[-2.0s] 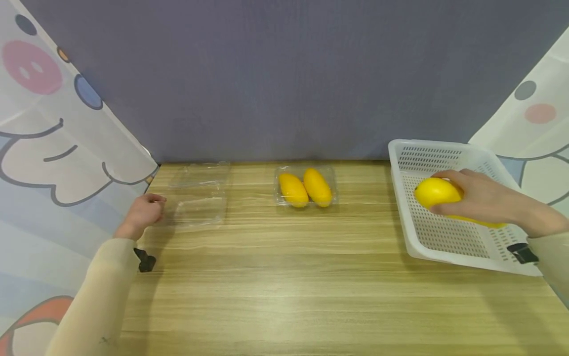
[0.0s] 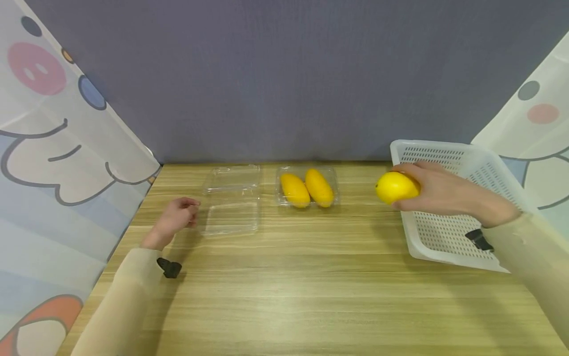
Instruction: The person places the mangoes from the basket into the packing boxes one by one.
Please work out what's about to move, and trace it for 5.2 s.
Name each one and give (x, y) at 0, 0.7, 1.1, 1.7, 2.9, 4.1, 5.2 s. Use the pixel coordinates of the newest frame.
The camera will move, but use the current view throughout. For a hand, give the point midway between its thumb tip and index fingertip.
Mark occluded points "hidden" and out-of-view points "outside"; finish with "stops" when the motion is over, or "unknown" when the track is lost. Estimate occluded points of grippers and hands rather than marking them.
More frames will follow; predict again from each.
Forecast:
large yellow mango: (409, 191) (397, 188) (383, 184) (365, 183) (323, 184) (286, 194) (260, 211)
clear plastic clamshell box: (230, 209) (233, 211) (235, 212) (236, 214) stops
left hand: (191, 206) (195, 210) (196, 211) (197, 212) (197, 215) stops
right hand: (395, 189) (384, 186) (370, 184) (353, 183) (310, 187) (272, 198) (243, 218)

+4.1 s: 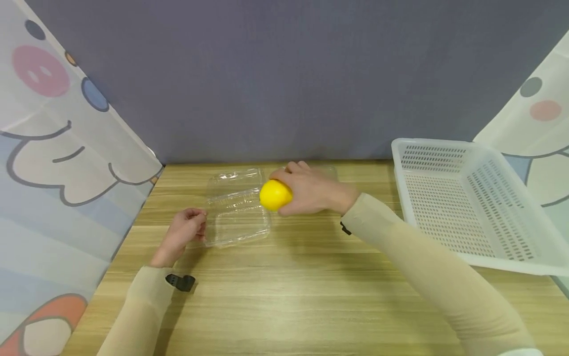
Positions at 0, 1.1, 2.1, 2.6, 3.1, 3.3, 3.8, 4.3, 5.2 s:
large yellow mango: (286, 193) (261, 211) (244, 217) (239, 219) (234, 222) stops
right hand: (272, 197) (244, 217) (223, 224) (216, 227) (211, 230) (212, 229) (214, 227) (217, 229) (242, 203)

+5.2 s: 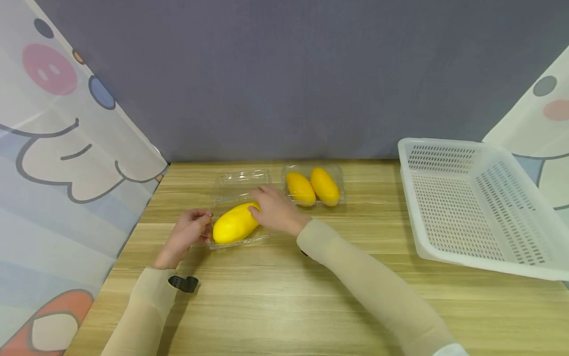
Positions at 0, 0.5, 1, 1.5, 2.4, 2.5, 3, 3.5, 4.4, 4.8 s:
right hand: (246, 202) (263, 202) (265, 206) (257, 192) (259, 183) (259, 179) (264, 172) (269, 171) (276, 185) (274, 195)

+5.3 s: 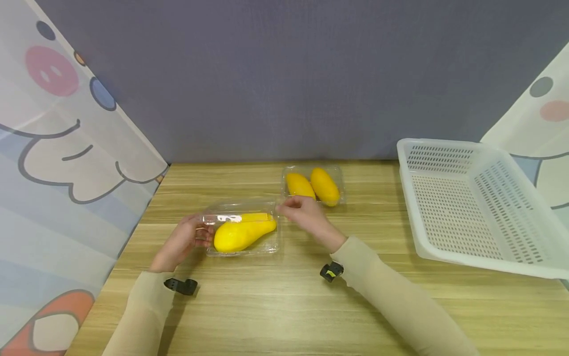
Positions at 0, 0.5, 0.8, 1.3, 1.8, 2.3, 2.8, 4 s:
large yellow mango: (244, 231) (244, 231) (244, 231) (246, 233) (255, 233) (263, 235) (272, 235) (288, 236)
clear plastic clamshell box: (244, 230) (245, 230) (245, 231) (247, 233) (256, 234) (263, 235) (274, 236) (289, 237)
left hand: (206, 223) (207, 220) (207, 223) (210, 225) (219, 226) (227, 228) (238, 229) (254, 228)
right hand: (276, 209) (278, 223) (278, 231) (278, 235) (288, 236) (298, 238) (309, 239) (327, 267)

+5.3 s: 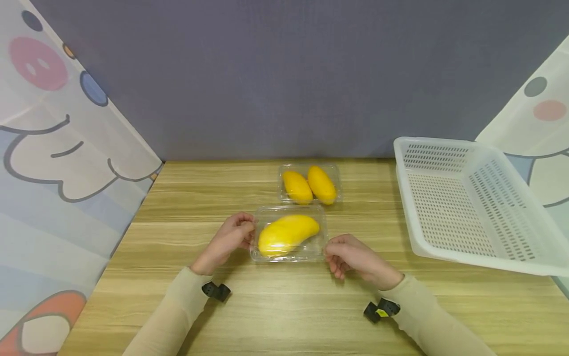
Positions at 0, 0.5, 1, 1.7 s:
left hand: (253, 227) (249, 243) (250, 265) (252, 266)

